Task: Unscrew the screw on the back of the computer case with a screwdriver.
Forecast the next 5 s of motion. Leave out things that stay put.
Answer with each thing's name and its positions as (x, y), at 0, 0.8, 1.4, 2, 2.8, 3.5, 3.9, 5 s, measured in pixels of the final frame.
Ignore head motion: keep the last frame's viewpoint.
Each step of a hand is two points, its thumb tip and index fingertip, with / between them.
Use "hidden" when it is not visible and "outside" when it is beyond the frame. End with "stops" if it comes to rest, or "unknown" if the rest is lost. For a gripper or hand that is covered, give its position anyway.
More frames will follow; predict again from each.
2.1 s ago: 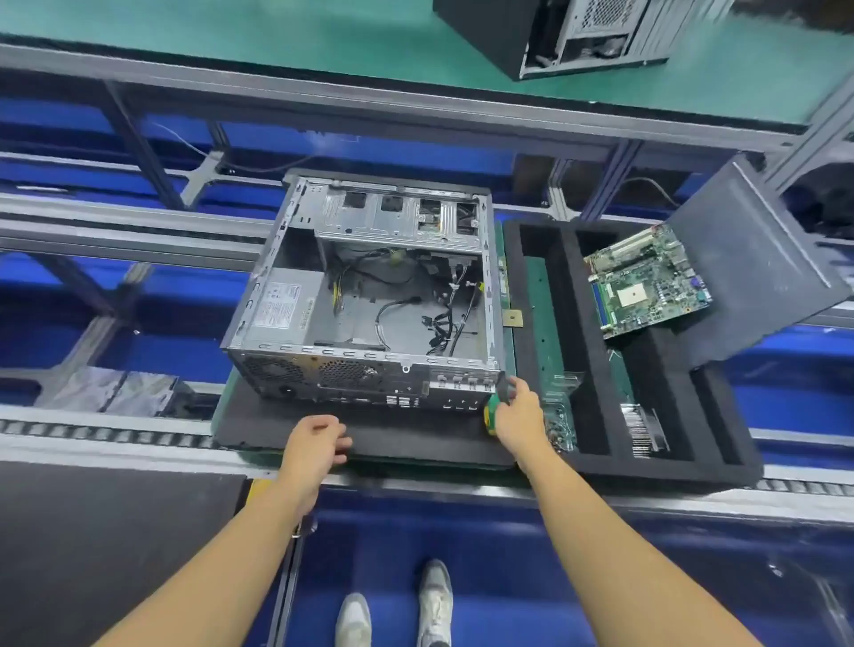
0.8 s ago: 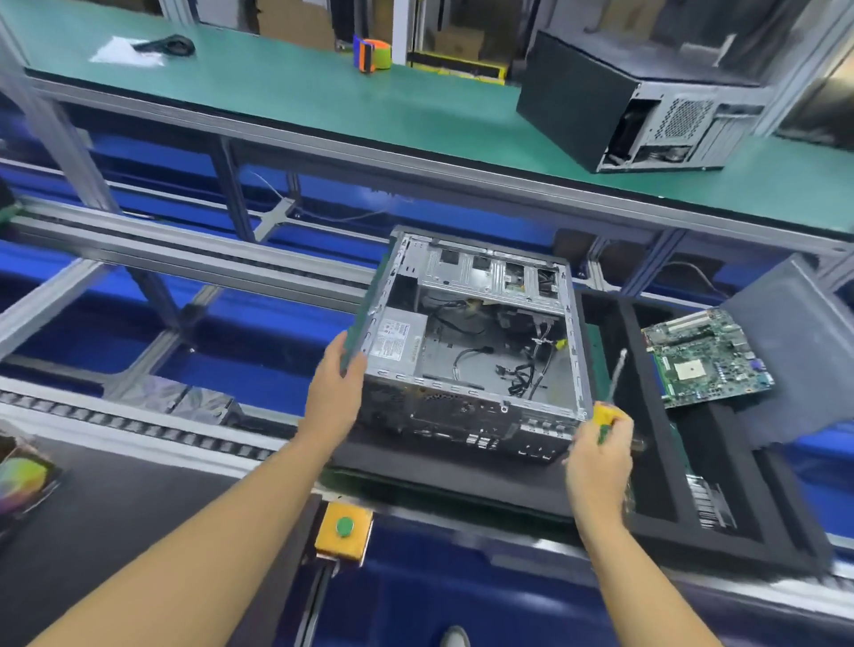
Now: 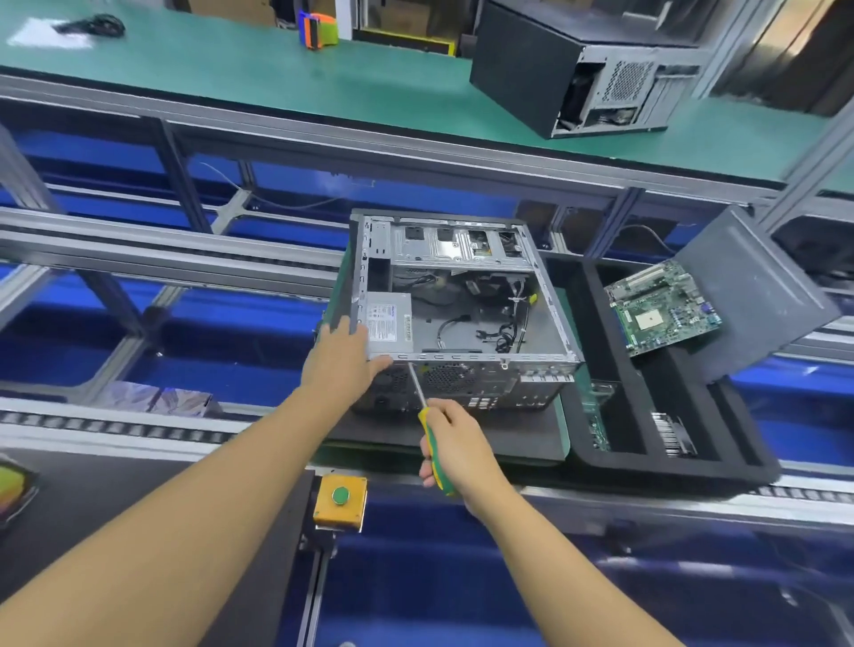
green and yellow screwdriver: (428, 427) (423, 424) (409, 424) (408, 437) (411, 439) (412, 438) stops
left hand: (387, 355)/(365, 326) (406, 369)/(413, 339) (404, 369)/(413, 339) (387, 376)/(404, 333) (387, 377)/(401, 334) (445, 413)/(427, 434) (426, 412)/(428, 418) (423, 422)/(431, 432)
right hand: (430, 412)/(416, 408) (425, 417)/(411, 407) (409, 414)/(400, 410) (409, 413)/(389, 431) (409, 438)/(387, 445) (392, 435)/(399, 429) (412, 448)/(391, 465) (421, 454)/(394, 459)

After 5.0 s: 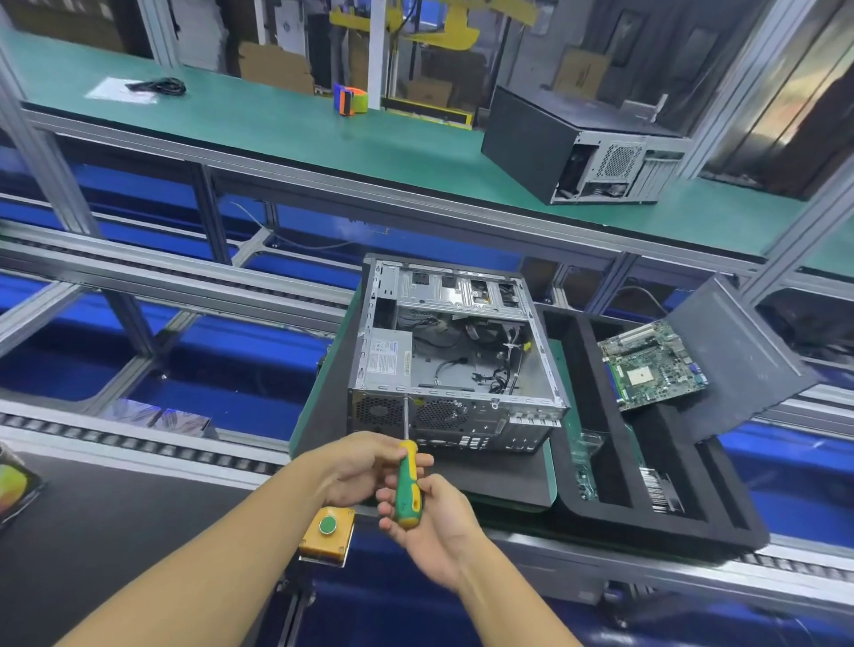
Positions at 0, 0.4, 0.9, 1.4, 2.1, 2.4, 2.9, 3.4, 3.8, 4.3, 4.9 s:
green and yellow screwdriver: (407, 463) (401, 463) (405, 464) (404, 468) (407, 464) (403, 467) (402, 467) (407, 468) (411, 462) (426, 465) (604, 432)
left hand: (414, 451)/(421, 461) (416, 454)/(418, 459) (419, 452)/(411, 462) (424, 454)/(417, 465) (413, 459)/(419, 451) (416, 451)/(421, 455) (408, 451)/(419, 445) (408, 457)/(422, 444) (409, 398)/(413, 406) (404, 402)/(408, 404) (572, 475)/(578, 473)
right hand: (409, 482)/(383, 484) (398, 470)/(379, 479) (396, 482)/(388, 485) (391, 476)/(391, 480) (412, 461)/(388, 473) (397, 467)/(382, 476) (402, 473)/(378, 476) (407, 459)/(386, 476) (388, 469)/(398, 472) (412, 481)/(421, 476) (586, 432)/(588, 434)

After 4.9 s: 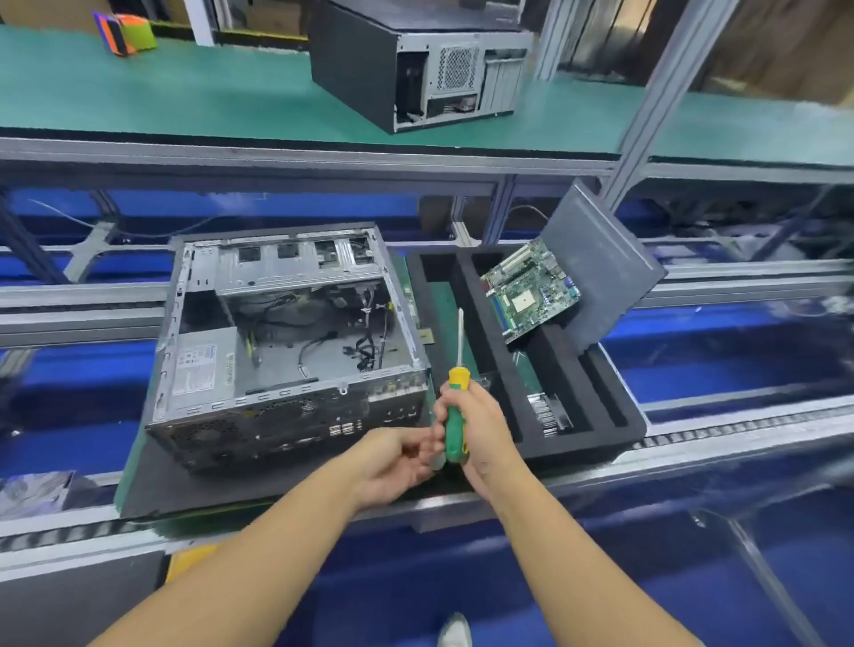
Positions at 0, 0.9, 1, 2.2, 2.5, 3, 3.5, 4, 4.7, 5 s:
green and yellow screwdriver: (458, 391) (547, 363) (540, 364) (192, 531) (201, 532) (205, 528) (206, 530) (204, 527) (189, 542) (196, 532)
left hand: (437, 443)/(441, 441) (476, 392)/(483, 399) (480, 383)/(487, 392) (164, 433)/(191, 392) (164, 430)/(188, 391) (166, 430)/(192, 391) (163, 426)/(192, 389) (162, 428)/(192, 390) (157, 431)/(188, 391) (154, 430)/(187, 390)
right hand: (440, 396)/(442, 398) (537, 367)/(538, 375) (531, 362)/(526, 373) (193, 524)/(185, 541) (198, 534)/(191, 539) (199, 529)/(197, 531) (203, 529)/(203, 529) (201, 524)/(209, 526) (181, 537)/(159, 554) (192, 533)/(179, 556)

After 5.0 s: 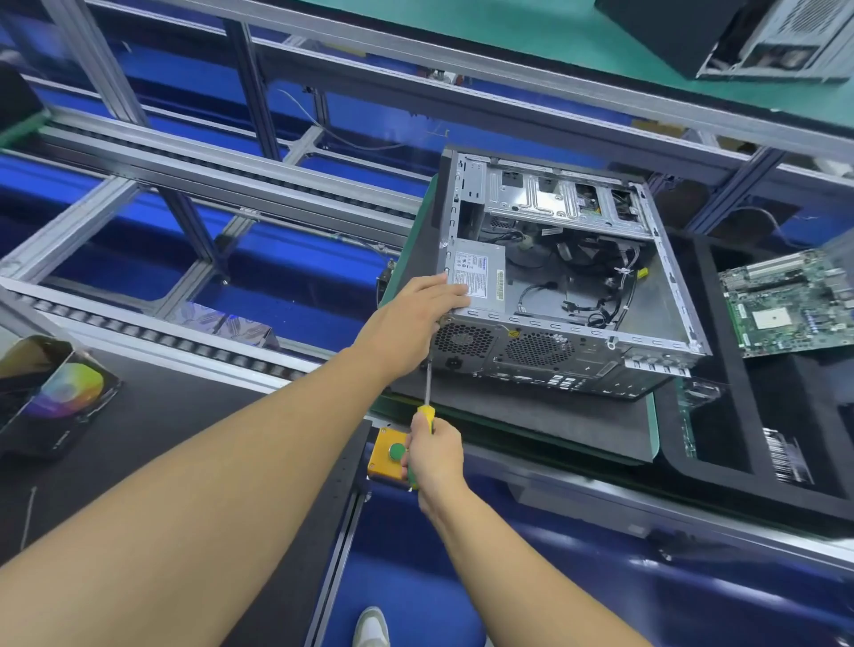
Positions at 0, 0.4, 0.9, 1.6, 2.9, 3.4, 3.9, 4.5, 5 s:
left hand: (428, 319)/(466, 292) (430, 316)/(466, 293) (400, 368)/(390, 358) (409, 466)/(419, 465) (436, 462)/(438, 458) (416, 461)/(432, 460) (419, 457)/(422, 462) (434, 466)/(423, 454) (434, 463)/(429, 462)
right hand: (422, 420)/(410, 434) (425, 426)/(404, 431) (397, 432)/(414, 432) (414, 430)/(401, 429) (416, 427)/(408, 431) (421, 425)/(408, 430) (421, 426)/(408, 429) (423, 419)/(409, 428) (417, 413)/(412, 427)

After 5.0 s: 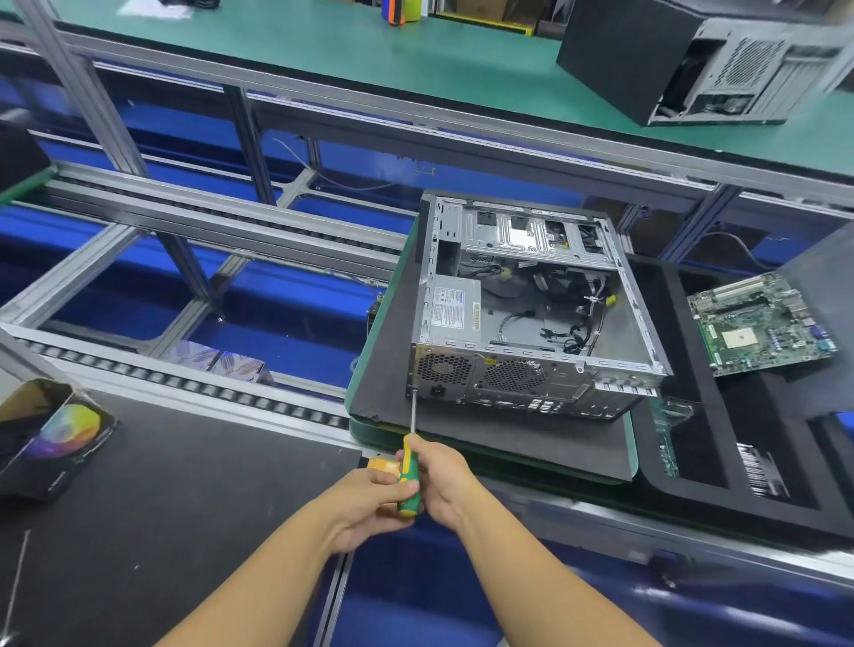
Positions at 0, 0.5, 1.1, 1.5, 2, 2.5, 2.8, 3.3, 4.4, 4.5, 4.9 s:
green and yellow screwdriver: (410, 456) (412, 457) (415, 463) (413, 465) (420, 469) (484, 450) (578, 436) (803, 463) (765, 414) (741, 411) (639, 433)
left hand: (419, 489)/(415, 489) (395, 434)/(396, 444) (419, 394)/(418, 399) (412, 391)/(417, 396) (400, 396)/(413, 402) (445, 404)/(456, 417) (530, 420)/(540, 421) (697, 449)/(701, 453) (690, 446)/(698, 453) (680, 449)/(691, 459) (537, 396)/(554, 397)
right hand: (403, 440)/(398, 454) (400, 452)/(401, 454) (407, 447)/(401, 448) (399, 451)/(408, 449) (404, 461)/(413, 459) (464, 430)/(460, 436) (575, 420)/(557, 411) (793, 445)/(779, 442) (756, 410)/(750, 401) (737, 405)/(732, 396) (638, 425)/(628, 412)

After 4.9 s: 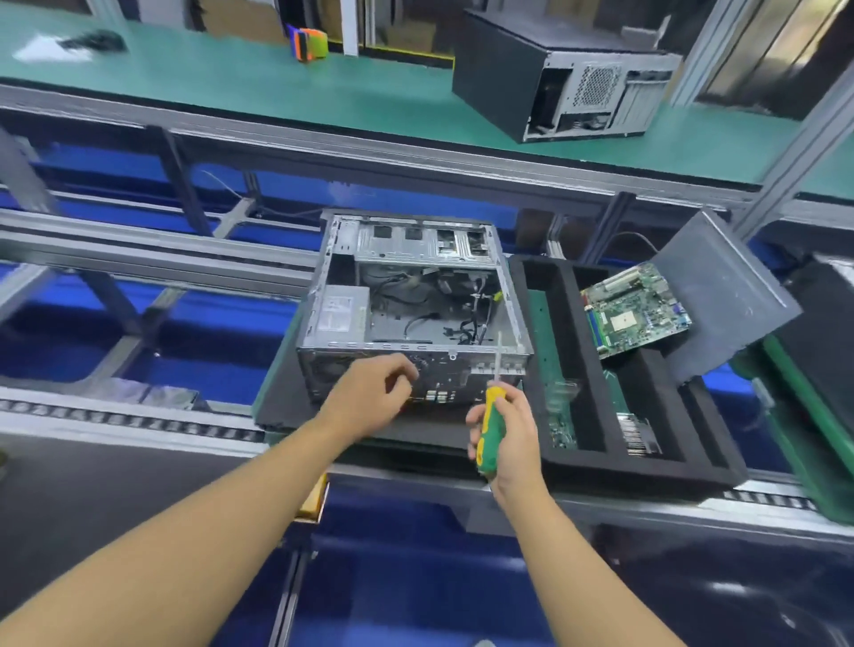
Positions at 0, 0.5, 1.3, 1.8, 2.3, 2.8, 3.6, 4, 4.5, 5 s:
green and yellow screwdriver: (494, 406) (393, 435) (363, 451) (362, 452) (363, 450) (362, 451) (360, 459) (358, 452) (355, 459) (363, 457)
left hand: (403, 383)/(417, 382) (357, 371)/(358, 327) (341, 359)/(358, 317) (338, 358)/(357, 316) (334, 359)/(357, 316) (329, 360)/(357, 316) stops
right hand: (493, 399)/(484, 388) (388, 436)/(380, 428) (363, 447)/(353, 455) (361, 448)/(353, 454) (363, 446)/(355, 451) (364, 446)/(357, 452) (358, 445)/(343, 465) (359, 447)/(347, 466) (362, 453)/(338, 466) (362, 456)/(360, 464)

